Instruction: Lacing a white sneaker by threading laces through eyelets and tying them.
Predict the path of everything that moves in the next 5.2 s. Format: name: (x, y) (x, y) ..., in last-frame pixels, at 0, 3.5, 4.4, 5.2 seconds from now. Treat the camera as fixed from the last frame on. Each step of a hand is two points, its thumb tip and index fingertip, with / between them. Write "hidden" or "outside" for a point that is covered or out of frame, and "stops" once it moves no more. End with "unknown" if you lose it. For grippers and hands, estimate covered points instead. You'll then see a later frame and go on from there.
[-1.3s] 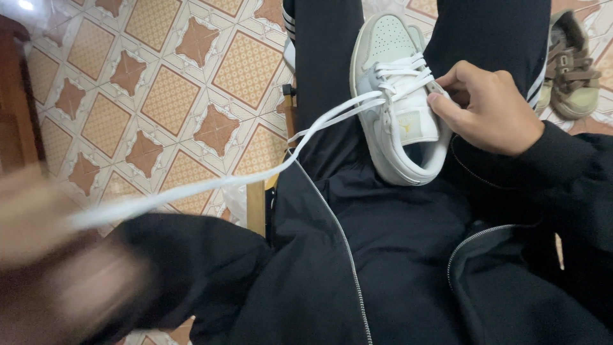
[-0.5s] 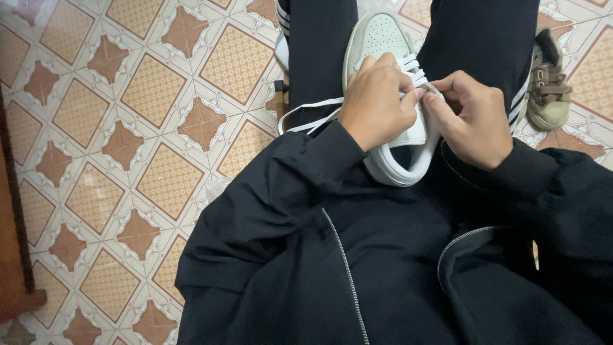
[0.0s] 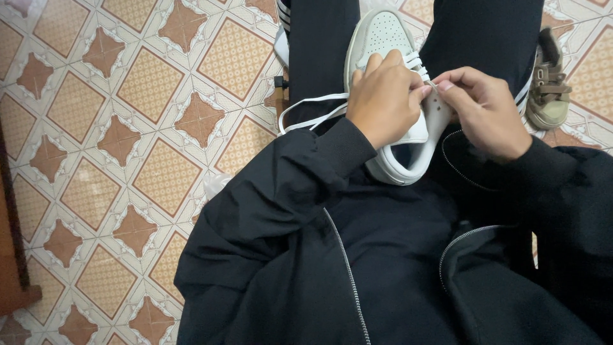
white sneaker: (397, 99) (411, 102) (398, 100) (397, 100)
white shoelace: (416, 67) (415, 77) (402, 73) (399, 74)
left hand: (426, 88)/(421, 96) (393, 97)/(383, 102) (402, 109)/(391, 98) (388, 109)/(367, 121)
right hand: (438, 85)/(433, 87) (447, 56)/(449, 60) (406, 95)/(420, 96) (402, 105)/(409, 104)

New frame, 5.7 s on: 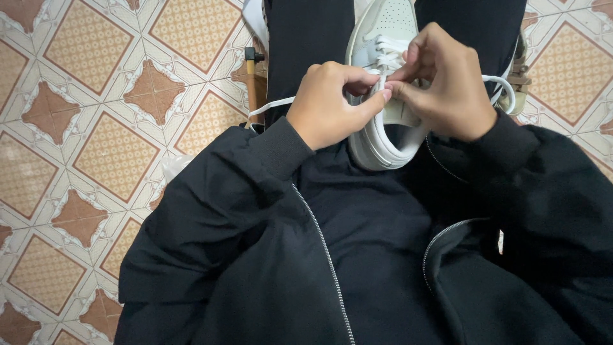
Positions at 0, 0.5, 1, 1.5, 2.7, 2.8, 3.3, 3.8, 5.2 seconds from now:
white shoelace: (391, 54) (388, 53) (389, 52) (390, 54) (406, 61) (406, 62) (400, 62) (400, 62) (395, 65)
left hand: (389, 92)/(376, 102) (386, 93)/(375, 99) (385, 89)/(382, 79) (373, 73)/(372, 77) (78, 24)/(75, 35) (29, 33)/(28, 39) (132, 65)/(139, 74) (366, 87)/(372, 59) (370, 64)/(356, 80)
right hand: (390, 88)/(413, 65) (390, 84)/(410, 53) (392, 80)/(413, 62) (394, 82)/(408, 50) (450, 47)/(454, 32) (444, 53)/(447, 38) (418, 80)/(412, 67) (412, 86)/(408, 85) (456, 55)/(448, 69)

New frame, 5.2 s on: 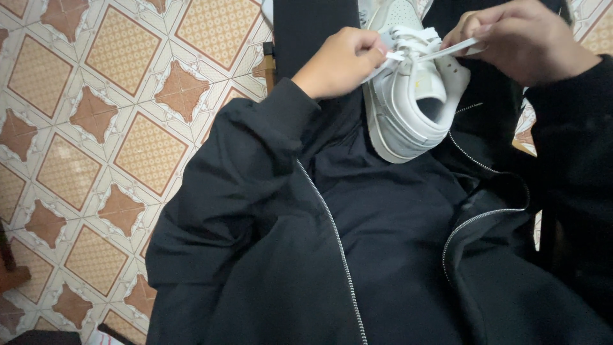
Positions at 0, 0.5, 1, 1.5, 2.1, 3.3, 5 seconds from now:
left hand: (384, 50)/(370, 69) (327, 43)/(316, 63) (310, 53)/(310, 76) (387, 69)/(363, 76) (353, 68)/(345, 88) (394, 61)/(375, 75) unknown
right hand: (480, 35)/(470, 51) (424, 56)/(436, 67) (415, 63)/(416, 64) (423, 62)/(428, 83) (434, 43)/(436, 64) (450, 68)/(435, 20) (446, 43)/(437, 26)

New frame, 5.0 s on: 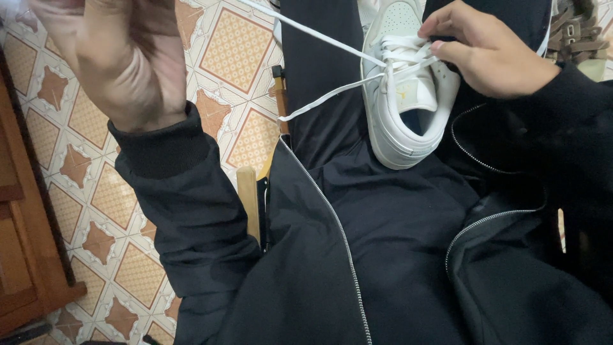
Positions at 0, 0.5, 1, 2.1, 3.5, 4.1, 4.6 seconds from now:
white shoelace: (400, 58) (398, 54) (397, 57) (413, 43) (440, 51) (437, 50) (433, 50)
right hand: (433, 49)/(422, 33) (438, 44)/(440, 31) (442, 68)/(458, 84) (443, 82)/(440, 80) (580, 14)/(577, 26) (524, 48)/(520, 38) (462, 64)/(455, 64)

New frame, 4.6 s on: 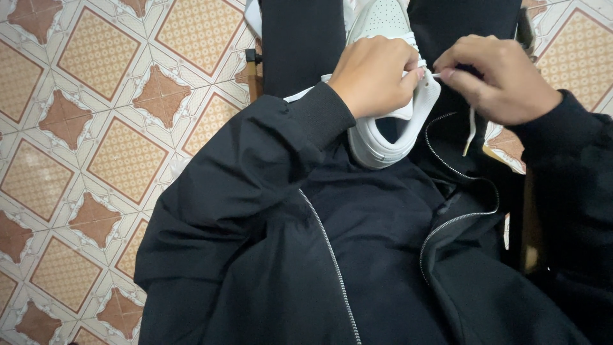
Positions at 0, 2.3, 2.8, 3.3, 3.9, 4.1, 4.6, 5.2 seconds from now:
white shoelace: (419, 58) (420, 62) (398, 58) (397, 57) (395, 56) (392, 57) (379, 58) (382, 60)
left hand: (419, 73)/(405, 81) (400, 60)/(406, 58) (379, 65)/(356, 83) (363, 77)/(358, 91) (365, 83)/(367, 76) (366, 80)/(367, 80) (384, 90)/(366, 83) (380, 78)/(365, 84)
right hand: (444, 75)/(437, 74) (609, 20)/(598, 23) (446, 79)/(438, 70) (441, 73)/(444, 82) (443, 66)/(447, 73) (415, 72)/(417, 64) (390, 91)/(388, 79) (402, 71)/(403, 86)

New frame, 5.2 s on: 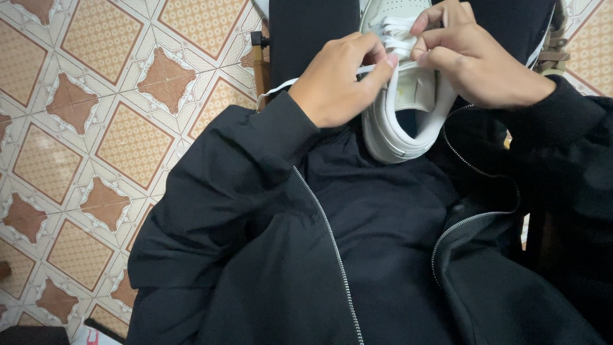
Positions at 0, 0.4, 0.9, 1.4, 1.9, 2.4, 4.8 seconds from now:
white shoelace: (398, 44) (390, 44) (391, 43) (391, 46) (410, 43) (422, 41) (417, 40)
left hand: (396, 65)/(379, 72) (370, 58)/(360, 77) (368, 63)/(367, 73) (371, 63)/(366, 76) (366, 63)/(356, 78) (404, 54)/(395, 45) (408, 71)/(379, 66)
right hand: (421, 57)/(420, 73) (404, 58)/(410, 68) (391, 59)/(399, 65) (390, 60)/(400, 68) (460, 29)/(450, 27) (462, 60)/(460, 62) (564, 44)/(611, 64)

